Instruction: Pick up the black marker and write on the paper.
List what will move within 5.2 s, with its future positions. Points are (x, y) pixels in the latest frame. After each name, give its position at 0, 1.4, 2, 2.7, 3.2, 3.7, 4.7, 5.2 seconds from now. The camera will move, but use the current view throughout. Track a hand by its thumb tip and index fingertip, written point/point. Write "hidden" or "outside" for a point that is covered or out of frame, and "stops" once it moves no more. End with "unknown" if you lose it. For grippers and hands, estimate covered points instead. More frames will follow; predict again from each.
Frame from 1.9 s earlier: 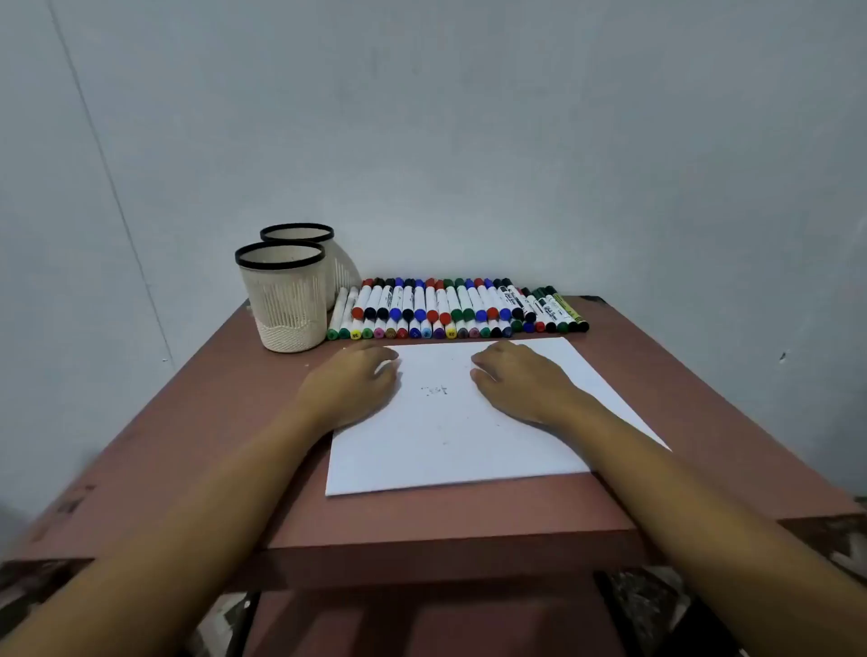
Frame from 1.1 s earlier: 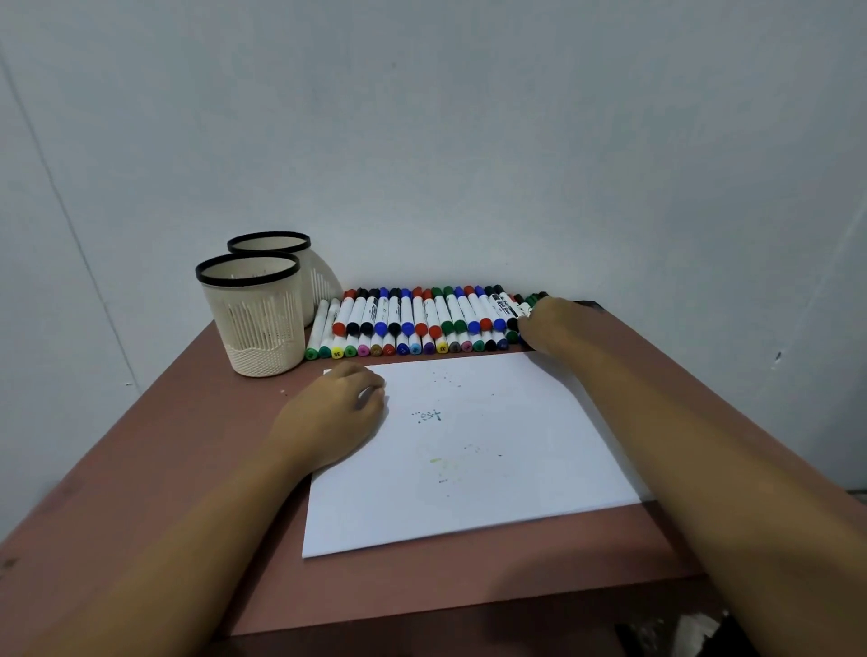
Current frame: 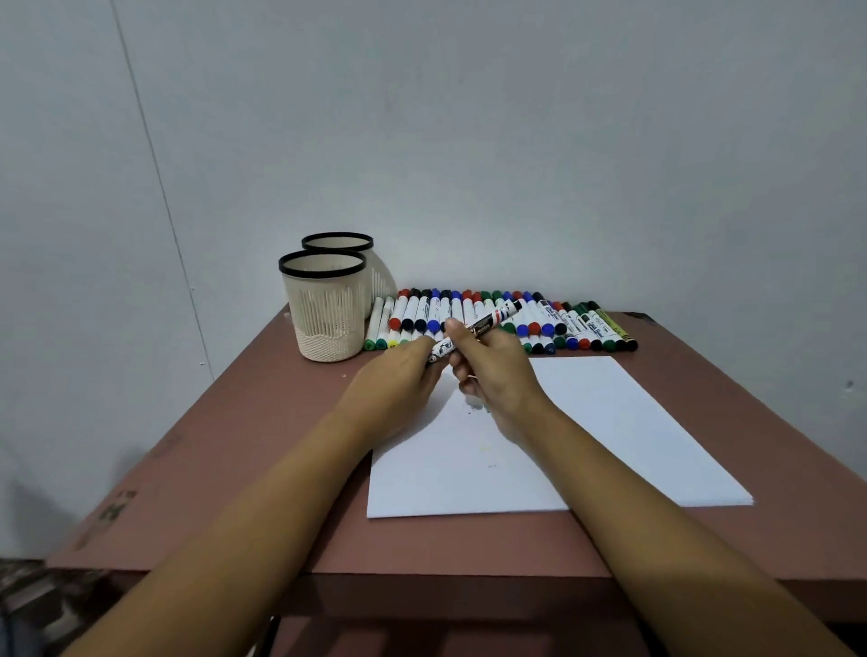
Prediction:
black marker with striped label: (469, 335) (498, 297) (447, 325) (443, 329) (445, 326) stops
left hand: (444, 354)/(424, 363) (369, 353)/(382, 346) (372, 355)/(369, 346) (370, 353)/(366, 342) (371, 356)/(369, 344) stops
right hand: (447, 317)/(450, 352) (460, 304)/(463, 301) (405, 349)/(410, 353) (404, 349)/(406, 352) (408, 351)/(412, 358) (408, 350)/(415, 358) (413, 347)/(420, 355) (416, 344)/(424, 355)

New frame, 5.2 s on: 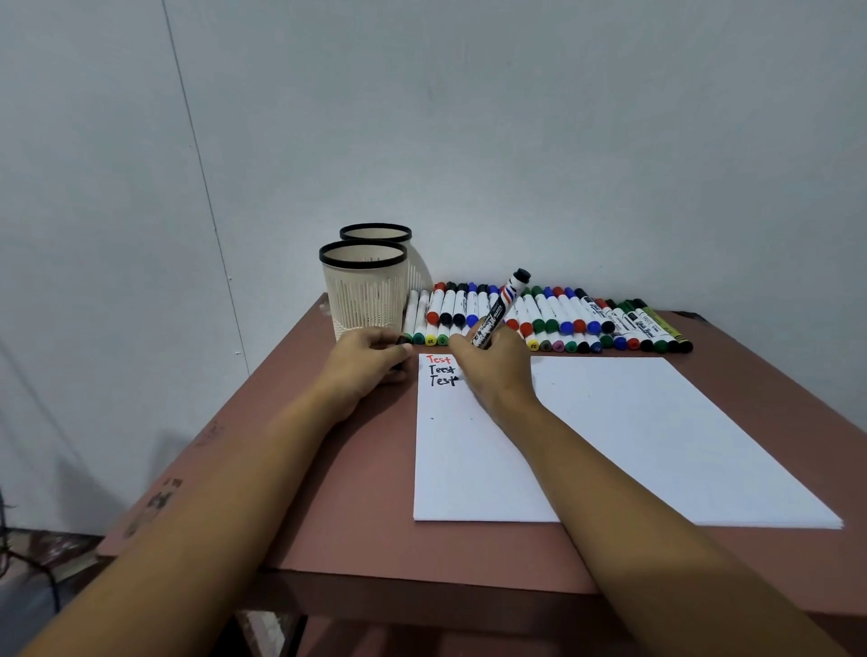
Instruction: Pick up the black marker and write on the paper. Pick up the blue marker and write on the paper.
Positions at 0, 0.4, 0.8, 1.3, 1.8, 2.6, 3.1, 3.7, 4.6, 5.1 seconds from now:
black marker with striped label: (496, 317) (522, 308) (495, 314) (485, 311) (472, 313) (369, 207) (364, 220) (359, 235) stops
black whiteboard marker: (593, 309) (593, 309) (593, 309) (593, 309) (593, 309) (593, 309) (593, 309) (593, 309) (610, 292) (473, 343)
left hand: (410, 346)/(414, 339) (421, 339)/(418, 324) (436, 349)/(438, 337) (438, 343)/(441, 369) (426, 326)/(433, 332) (361, 214)/(363, 200) (414, 197)/(419, 186) (416, 365)/(424, 357) (418, 365)/(424, 353) (431, 353)/(427, 301)
right hand: (457, 339)/(467, 351) (479, 310)/(478, 319) (455, 321)/(451, 331) (446, 316)/(447, 340) (483, 299)/(468, 338) (473, 361)/(474, 356) (474, 360)/(473, 350) (490, 356)/(486, 381) (634, 294)/(636, 300) (520, 323)/(511, 330)

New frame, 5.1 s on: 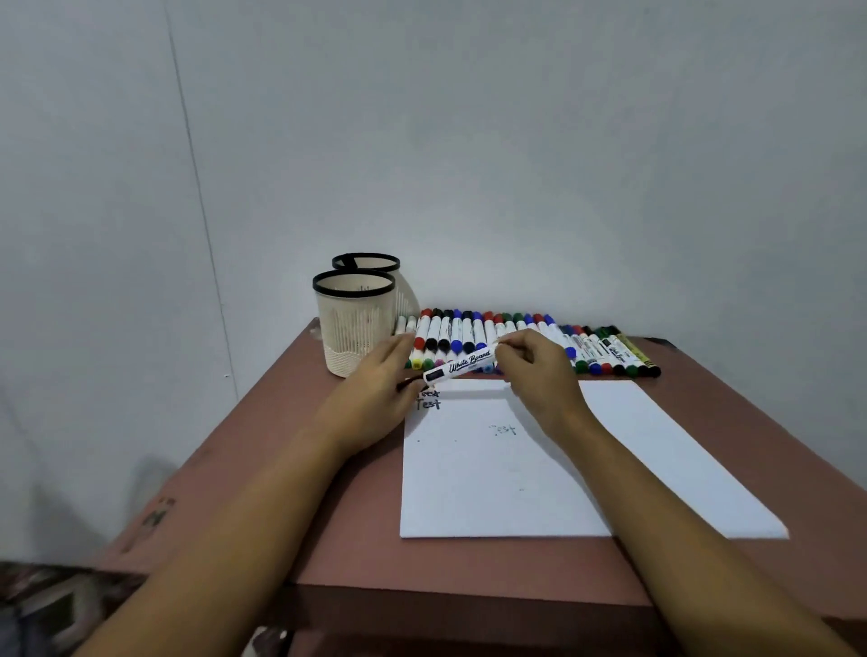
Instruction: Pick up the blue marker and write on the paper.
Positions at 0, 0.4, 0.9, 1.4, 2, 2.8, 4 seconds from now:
black whiteboard marker: (457, 367) (460, 365) (464, 358) (462, 352) (496, 341) (462, 371) (468, 370)
left hand: (417, 376)/(414, 328) (444, 383)/(436, 386) (447, 374)/(435, 387) (451, 368)/(454, 353) (383, 371)/(390, 344) (398, 366)/(394, 350) (400, 371)/(399, 359)
right hand: (499, 349)/(491, 355) (458, 343)/(460, 367) (471, 332)/(470, 355) (476, 328)/(469, 348) (467, 350)/(473, 336) (431, 383)/(431, 383) (433, 383)/(438, 389)

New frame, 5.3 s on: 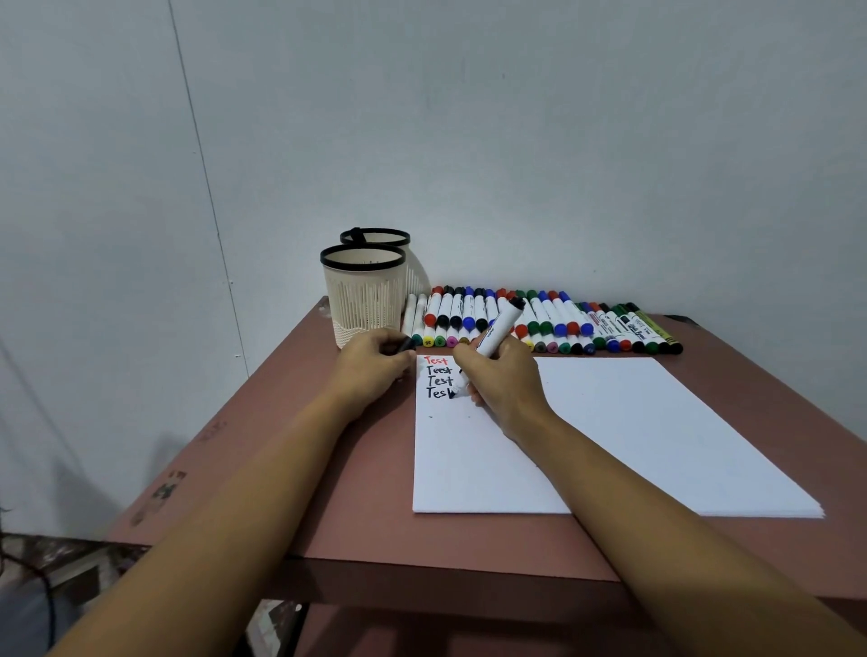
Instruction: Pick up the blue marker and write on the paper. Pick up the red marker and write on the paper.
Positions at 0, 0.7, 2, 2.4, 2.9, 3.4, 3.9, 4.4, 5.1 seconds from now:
black whiteboard marker: (493, 340) (524, 327) (494, 317) (431, 257) (376, 219) (378, 228) (381, 237) stops
blue whiteboard marker: (574, 312) (574, 312) (574, 312) (574, 312) (574, 312) (574, 312) (574, 312) (574, 312) (493, 314)
left hand: (410, 349)/(411, 337) (429, 345)/(427, 325) (452, 337)/(463, 336) (412, 250)/(411, 246) (363, 210)/(369, 200) (414, 201)/(416, 197) (413, 363)/(414, 361) (413, 362)/(420, 353) (416, 346)/(414, 310)
right hand: (456, 350)/(466, 360) (492, 323)/(489, 327) (469, 315)/(462, 327) (476, 345)/(470, 354) (457, 372)/(459, 353) (460, 373)/(459, 353) (474, 372)/(473, 381) (597, 326)/(603, 329) (541, 299)/(532, 309)

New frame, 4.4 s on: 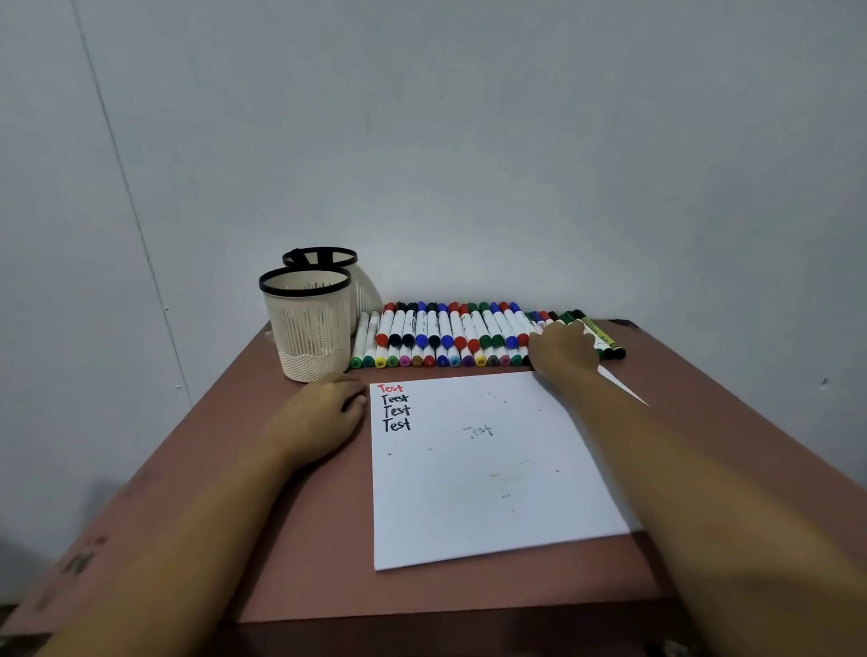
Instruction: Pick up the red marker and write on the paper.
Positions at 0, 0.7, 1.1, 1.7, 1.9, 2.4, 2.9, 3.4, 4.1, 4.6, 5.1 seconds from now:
blue whiteboard marker: (523, 321) (442, 332) (415, 358) (420, 357) (418, 357) (455, 346) (435, 372) (440, 371) (438, 371) (443, 370) (448, 368)
left hand: (364, 387)/(372, 375) (366, 371)/(362, 333) (389, 375)/(387, 372) (405, 378)/(390, 386) (404, 375)/(395, 378) (329, 360)/(338, 344) (348, 376)/(344, 362) stops
right hand: (546, 336)/(552, 338) (488, 316)/(480, 327) (440, 328)/(433, 347) (429, 335)/(424, 356) (432, 329)/(426, 351) (434, 345)/(446, 338) (401, 397)/(408, 402) (402, 395)/(410, 402) (404, 395)/(414, 406) (409, 391)/(420, 406) (414, 387)/(426, 401)

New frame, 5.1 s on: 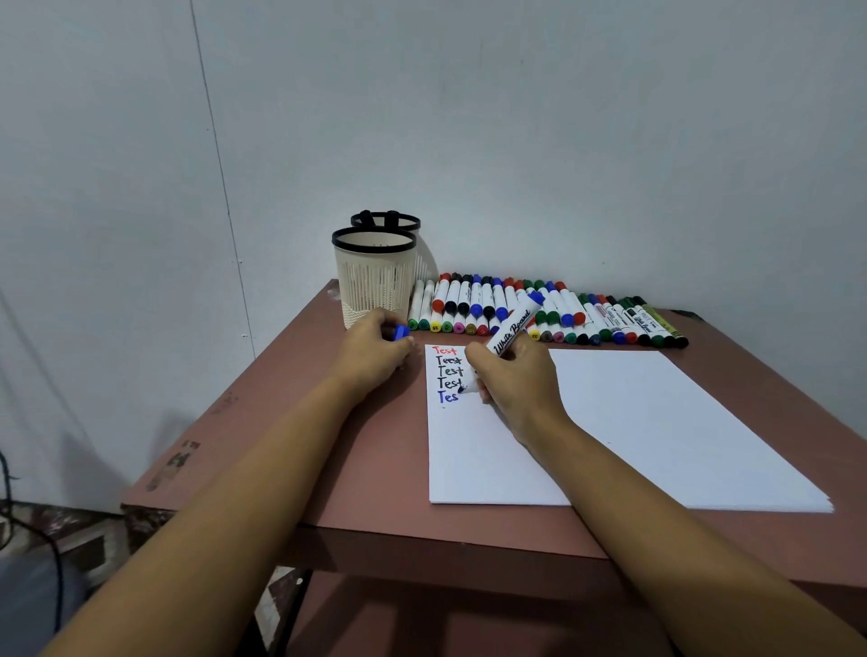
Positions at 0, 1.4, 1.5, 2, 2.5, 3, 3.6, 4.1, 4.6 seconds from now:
blue whiteboard marker: (505, 335) (522, 317) (514, 321) (501, 319) (494, 312) (397, 183) (392, 204) (388, 221) (388, 221)
left hand: (410, 335)/(404, 322) (452, 346)/(455, 327) (458, 347)/(462, 324) (467, 340)/(462, 357) (459, 324)/(464, 325) (385, 167)/(380, 161) (386, 200)/(390, 197) (433, 346)/(435, 349) (426, 347)/(429, 343)
right hand: (471, 349)/(482, 363) (496, 311)/(494, 320) (489, 313)/(486, 322) (479, 313)/(477, 335) (478, 301)/(470, 327) (476, 365)/(479, 351) (474, 362)/(479, 345) (495, 350)/(489, 359) (589, 306)/(590, 320)

